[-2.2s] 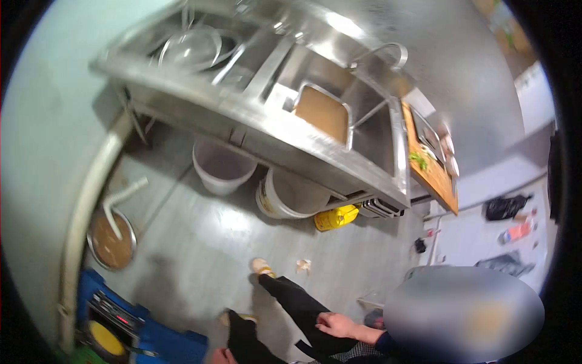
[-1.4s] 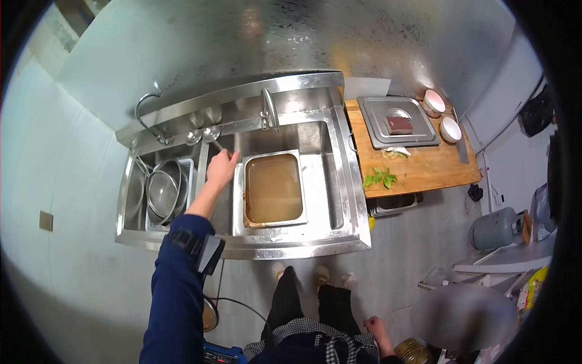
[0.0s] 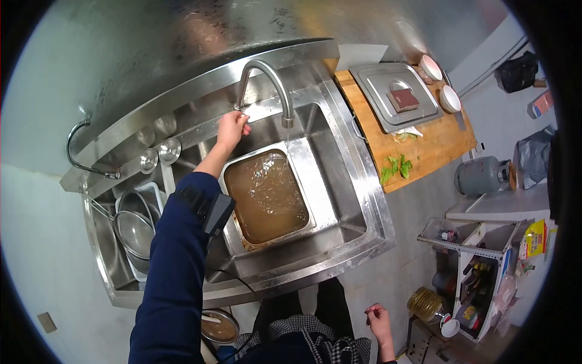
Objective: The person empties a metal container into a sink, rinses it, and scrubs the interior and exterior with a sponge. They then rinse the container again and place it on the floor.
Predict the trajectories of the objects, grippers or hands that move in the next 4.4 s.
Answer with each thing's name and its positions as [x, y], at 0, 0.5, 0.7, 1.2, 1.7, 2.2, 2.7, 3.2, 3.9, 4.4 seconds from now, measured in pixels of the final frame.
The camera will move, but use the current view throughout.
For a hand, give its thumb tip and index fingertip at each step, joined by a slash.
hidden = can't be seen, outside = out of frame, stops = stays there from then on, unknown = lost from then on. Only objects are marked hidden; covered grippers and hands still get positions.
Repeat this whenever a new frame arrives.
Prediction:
rectangular steel container: [266, 197] [266, 197] [266, 197] [259, 200] [253, 210] [257, 220] [239, 231] [261, 213] [260, 222] [267, 223]
left hand: [248, 116]/[248, 122] [226, 187]/[214, 170] [189, 301]/[192, 291] outside outside/[255, 363] [243, 360]/[253, 356] [239, 354]/[251, 350] [232, 348]/[245, 345] [225, 339]/[240, 335] [224, 334]/[239, 332]
right hand: [368, 310]/[368, 313] [344, 223]/[347, 228] [316, 198]/[324, 200] [304, 217]/[310, 216] [297, 226]/[304, 225] [303, 228]/[312, 231] [282, 239]/[294, 245] [295, 203]/[309, 209] [285, 189]/[291, 186] [286, 194]/[289, 187]

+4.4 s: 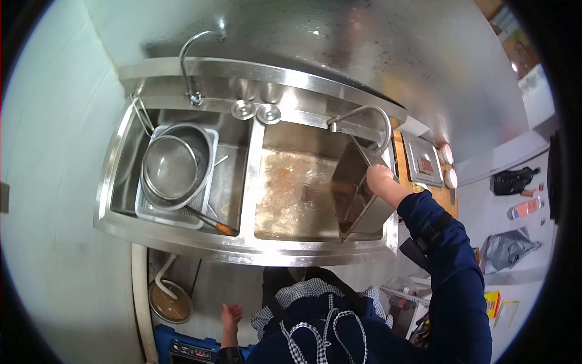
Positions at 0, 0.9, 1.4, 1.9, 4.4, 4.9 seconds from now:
rectangular steel container: [362, 191] [336, 191] [324, 189] [315, 194] stops
left hand: [223, 303]/[237, 305] [213, 288]/[224, 295] [216, 279]/[225, 286] [267, 218]/[270, 226] unknown
right hand: [373, 180]/[373, 178] [360, 208]/[361, 210] [339, 219]/[344, 220] [375, 230]/[373, 228] unknown

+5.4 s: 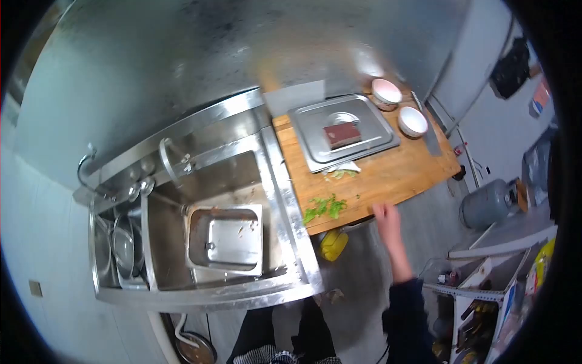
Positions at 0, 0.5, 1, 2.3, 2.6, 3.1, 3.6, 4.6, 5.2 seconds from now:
brown sponge: [342, 136] [328, 138] [214, 216] [203, 206] [196, 214] [218, 217] [234, 235] [222, 217] [226, 220]

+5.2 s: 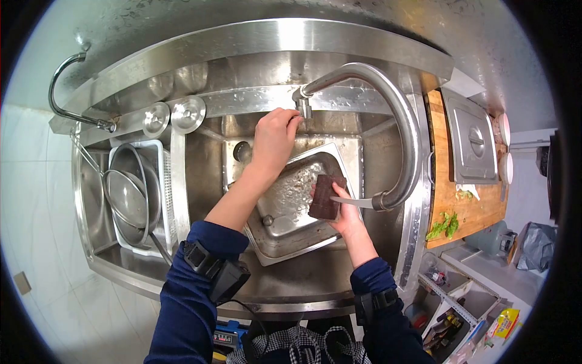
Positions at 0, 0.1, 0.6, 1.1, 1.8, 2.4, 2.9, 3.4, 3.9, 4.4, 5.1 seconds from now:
brown sponge: [326, 197] [329, 203] [333, 208] [334, 216] [339, 211] [316, 212] [315, 199] [326, 206] [330, 206] [296, 215] [307, 218]
small steel ladle: [271, 220] [271, 220] [271, 220] [271, 220] [271, 220] [271, 220] [260, 195] [288, 200] [293, 211] [312, 283] [322, 301]
left hand: [297, 118]/[296, 114] [297, 118]/[296, 114] [296, 98]/[296, 99] [283, 109]/[281, 112] [316, 124]/[306, 116] [275, 220]/[272, 218] [303, 200]/[288, 207] [315, 204]/[296, 209] [300, 209]/[301, 211] [289, 255]/[289, 249] [270, 269]/[270, 275]
right hand: [333, 185]/[323, 182] [328, 191]/[328, 187] [332, 197]/[332, 195] [333, 204]/[333, 201] [341, 205]/[336, 199] [303, 214]/[297, 203] [312, 205]/[324, 188] [318, 203]/[330, 197] [324, 204]/[328, 198] [286, 209]/[287, 214] [294, 212]/[296, 208]

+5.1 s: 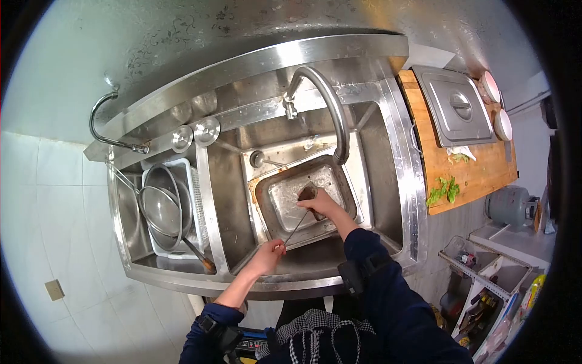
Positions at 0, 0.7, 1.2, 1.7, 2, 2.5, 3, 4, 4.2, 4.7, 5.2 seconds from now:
rectangular steel container: [305, 200] [305, 200] [305, 200] [305, 200] [305, 200] [305, 200] [305, 200] [313, 197] [309, 200] [311, 209] [296, 192]
brown sponge: [311, 200] [331, 208] [330, 190] [320, 186] [304, 203] [326, 199] [343, 195] [287, 236] [322, 223] [288, 239] [316, 197]
small steel ladle: [296, 227] [316, 225] [325, 207] [311, 216] [308, 227] [429, 169] [445, 164] [431, 163] stops
left hand: [283, 245]/[284, 251] [301, 229]/[296, 244] [310, 240]/[307, 258] [300, 246]/[301, 259] [310, 233]/[312, 241] [396, 193]/[394, 196] [413, 176]/[416, 158] [270, 207]/[266, 215] [268, 207]/[264, 216] [272, 214]/[267, 224] [268, 203]/[262, 213]
right hand: [299, 196]/[301, 193] [336, 185]/[329, 196] [338, 171]/[328, 165] [309, 178]/[310, 180] [297, 203]/[302, 200] [336, 208]/[337, 201] [335, 199]/[346, 187] [288, 236]/[287, 225] [320, 231]/[319, 218] [293, 247]/[287, 233] [321, 209]/[314, 203]

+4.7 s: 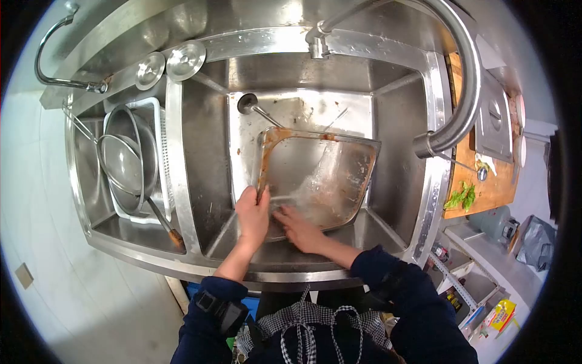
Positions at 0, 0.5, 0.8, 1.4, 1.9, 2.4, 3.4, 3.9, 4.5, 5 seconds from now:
rectangular steel container: [314, 182] [300, 160] [305, 156] [295, 139] [292, 136] [293, 139] [300, 149] [294, 161] [322, 174] [322, 174]
brown sponge: [280, 217] [315, 164] [288, 194] [311, 183] [305, 177] [274, 175] [294, 195] [320, 184] [299, 229] [319, 218]
left hand: [266, 188]/[257, 200] [266, 174]/[255, 188] [269, 162]/[257, 176] [260, 130]/[244, 146] [245, 172]/[237, 184] [249, 173]/[241, 189] [272, 183]/[270, 186] [261, 166]/[261, 176] [291, 149]/[283, 166] [300, 209]/[291, 205]
right hand: [285, 228]/[279, 209] [320, 179]/[311, 170] [290, 201]/[285, 185] [316, 203]/[304, 183] [312, 184]/[302, 165] [283, 183]/[276, 167] [301, 204]/[294, 187] [318, 193]/[316, 181] [308, 244]/[296, 226] [316, 224]/[308, 214]

